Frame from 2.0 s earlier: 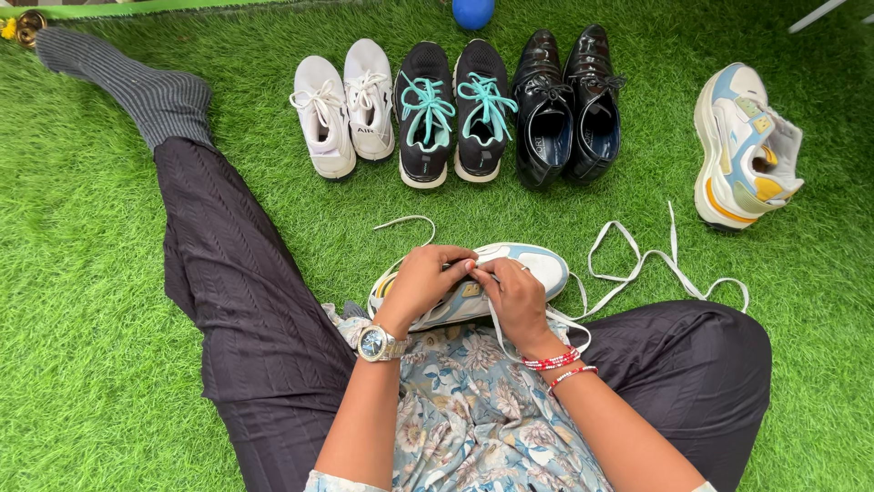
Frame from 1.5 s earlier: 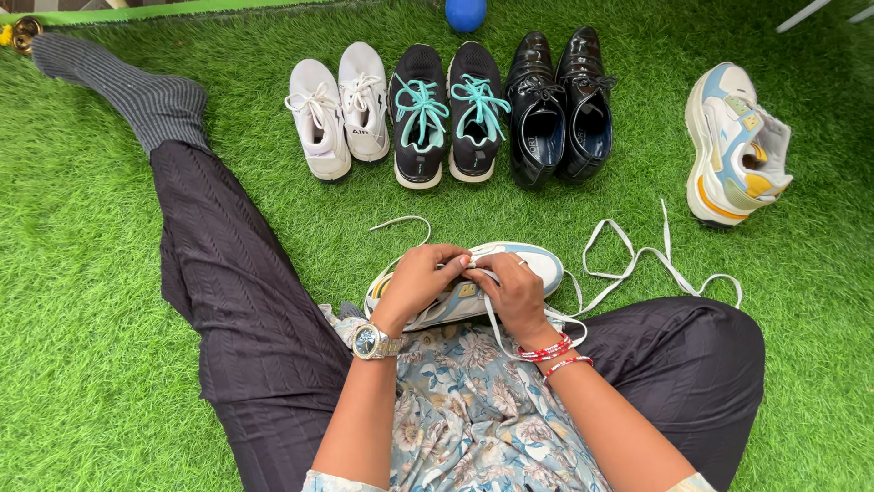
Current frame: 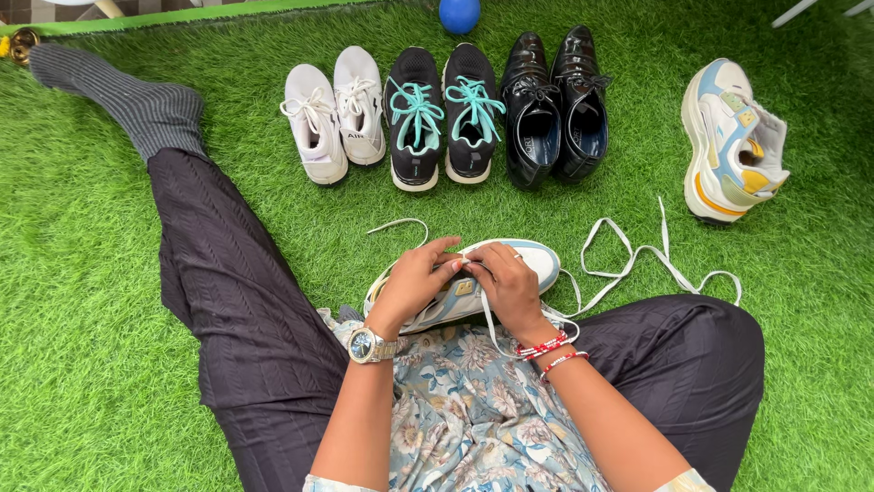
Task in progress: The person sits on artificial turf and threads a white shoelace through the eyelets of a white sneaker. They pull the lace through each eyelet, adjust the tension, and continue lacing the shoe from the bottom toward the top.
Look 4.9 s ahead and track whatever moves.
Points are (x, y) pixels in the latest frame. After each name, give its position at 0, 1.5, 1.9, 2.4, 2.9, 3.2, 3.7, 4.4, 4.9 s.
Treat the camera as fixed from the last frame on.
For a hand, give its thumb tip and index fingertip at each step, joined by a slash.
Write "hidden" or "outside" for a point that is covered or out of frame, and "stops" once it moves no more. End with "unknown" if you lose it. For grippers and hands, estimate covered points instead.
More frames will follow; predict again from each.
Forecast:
white sneaker with blue and yellow trim: (463, 286) (458, 286) (467, 286) (467, 265) (480, 266) (478, 266) (470, 267) stops
white shoelace: (483, 298) (478, 286) (486, 284) (473, 251) (464, 251) (460, 250) (421, 249) (463, 250) (438, 245)
left hand: (459, 262)/(459, 240) (448, 256)/(446, 242) (454, 267)/(453, 264) (433, 247)/(438, 251) (398, 255)/(407, 254) (386, 243)/(395, 243) (281, 243)/(293, 239) (439, 253)/(438, 249) (367, 224)/(372, 224)
right hand: (467, 268)/(472, 258) (507, 261)/(500, 245) (520, 310)/(498, 245) (507, 256)/(499, 223) (445, 294)/(441, 270) (438, 301)/(438, 277) stops

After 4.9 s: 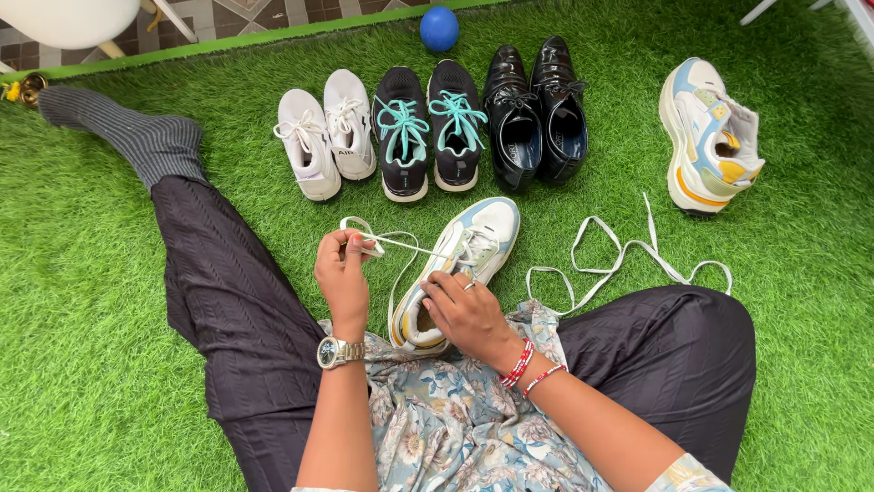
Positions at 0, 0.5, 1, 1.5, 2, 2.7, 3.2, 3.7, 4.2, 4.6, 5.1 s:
white sneaker with blue and yellow trim: (455, 271) (453, 272) (453, 273) (460, 270) (460, 273) (458, 275) (462, 274) (472, 294) stops
white shoelace: (426, 251) (424, 253) (459, 258) (475, 248) (477, 249) (465, 257) (475, 267) (482, 292) (489, 284) (487, 284) (478, 290)
left hand: (355, 234)/(360, 234) (356, 238)/(361, 238) (394, 260)/(386, 251) (452, 303)/(441, 293) (418, 283)/(424, 278) (415, 271)/(423, 262) (458, 320)/(468, 278) (469, 320)/(468, 275) (456, 301)/(458, 280) (430, 294)/(433, 280) (435, 299)/(443, 289)
right hand: (427, 304)/(426, 283) (426, 304)/(425, 285) (490, 266)/(475, 258) (521, 237)/(506, 228) (527, 232)/(512, 223) (483, 240)/(472, 229) (482, 243)/(473, 245) (503, 254)/(476, 250) (516, 250)/(513, 249) (511, 263)/(514, 259) (489, 278)/(482, 273)

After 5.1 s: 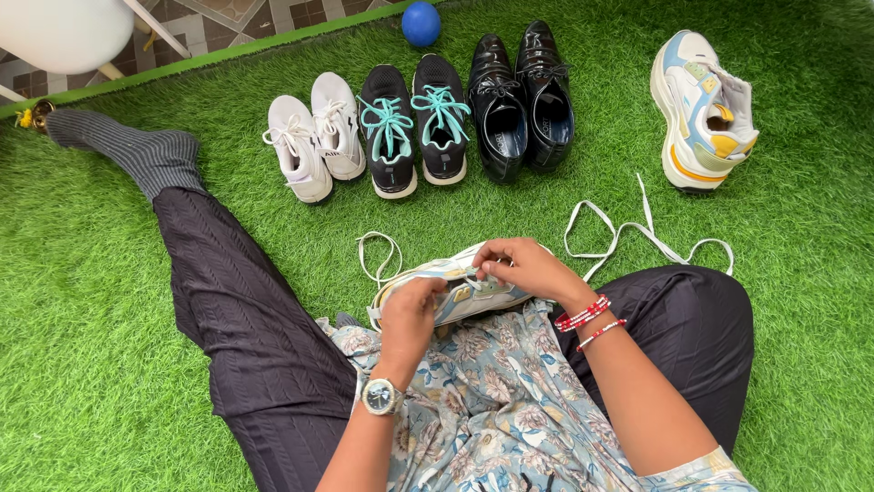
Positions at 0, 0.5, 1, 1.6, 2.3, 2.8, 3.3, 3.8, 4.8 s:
white shoelace: (474, 282) (474, 282) (478, 276) (469, 295) (473, 287) (477, 278) (487, 276) (480, 269) (499, 260)
left hand: (431, 293)/(438, 283) (417, 291)/(427, 277) (415, 293)/(425, 283) (409, 284)/(421, 269) (444, 292)/(445, 282) (466, 301)/(466, 273) (470, 302)/(474, 286) (478, 281)/(475, 274) (483, 268)/(472, 238)
right hand: (484, 269)/(477, 265) (491, 275)/(476, 259) (509, 268)/(492, 250) (500, 312)/(462, 271) (482, 287)/(476, 274) (486, 280)/(477, 268) (507, 267)/(499, 260) (487, 264)/(478, 257) (520, 240)/(478, 224)

